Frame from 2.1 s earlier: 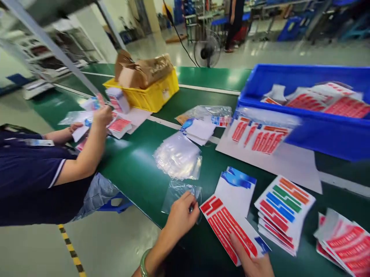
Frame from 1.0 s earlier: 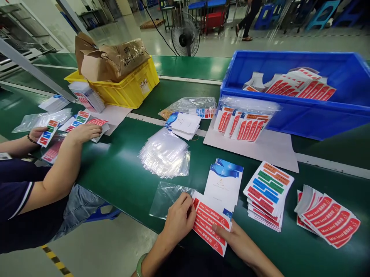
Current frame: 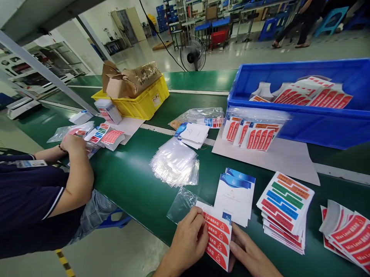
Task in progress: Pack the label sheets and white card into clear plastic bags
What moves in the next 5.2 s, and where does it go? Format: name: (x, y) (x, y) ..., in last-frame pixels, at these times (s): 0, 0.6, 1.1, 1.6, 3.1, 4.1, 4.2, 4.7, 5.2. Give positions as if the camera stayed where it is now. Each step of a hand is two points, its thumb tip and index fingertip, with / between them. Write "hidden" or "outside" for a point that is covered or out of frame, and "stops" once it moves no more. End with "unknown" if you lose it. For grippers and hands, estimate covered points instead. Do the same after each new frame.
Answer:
red label sheets and card bundle: (214, 235) (208, 229) (211, 242) (211, 242) (226, 247) (261, 136) stops
clear plastic bag: (187, 209) (200, 222) (207, 241) (209, 241) (225, 245) (262, 131) stops
white card with blue top: (234, 199) (234, 199) (234, 199) (234, 199) (234, 199) (234, 199) (234, 199) (236, 195) (240, 209)
multicolour label sheet: (286, 202) (286, 202) (286, 202) (286, 202) (286, 202) (286, 202) (286, 202) (284, 201) (278, 207)
left hand: (204, 226)/(206, 231) (218, 240)/(223, 232) (220, 236)/(220, 235) (212, 215)/(210, 224) (224, 227)/(223, 233) (209, 195)/(204, 193) (212, 197)/(207, 196) (222, 196)/(214, 198) (217, 199)/(215, 199)
right hand: (226, 238)/(213, 222) (224, 238)/(216, 231) unknown

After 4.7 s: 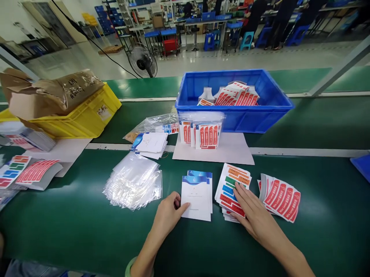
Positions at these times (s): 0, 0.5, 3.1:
white card with blue top: (196, 198) (193, 214) (201, 257)
multicolour label sheet: (233, 189) (223, 199) (200, 251)
red curved label sheet: (282, 199) (282, 199) (202, 255)
left hand: (188, 202)/(181, 206) (179, 210)/(178, 209) (199, 241)/(204, 227)
right hand: (234, 213)/(234, 190) (232, 222)/(224, 206) (216, 223)/(215, 226)

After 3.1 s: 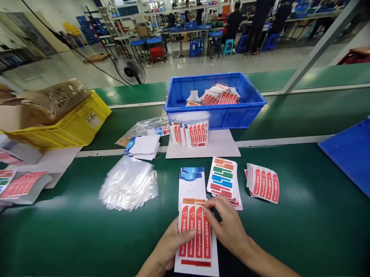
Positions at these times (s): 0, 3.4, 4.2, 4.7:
white card with blue top: (197, 240) (183, 231) (193, 221) (194, 230)
multicolour label sheet: (196, 235) (179, 235) (189, 222) (191, 231)
red curved label sheet: (195, 232) (180, 233) (187, 221) (190, 231)
clear plastic bag: hidden (139, 231) (148, 227) (153, 229)
left hand: (194, 226)/(199, 215) (144, 240)/(144, 250) (164, 225)/(166, 232) (174, 223)/(175, 227)
right hand: (208, 209)/(207, 212) (190, 229)/(186, 213) (194, 221)/(194, 224) (193, 225)/(190, 223)

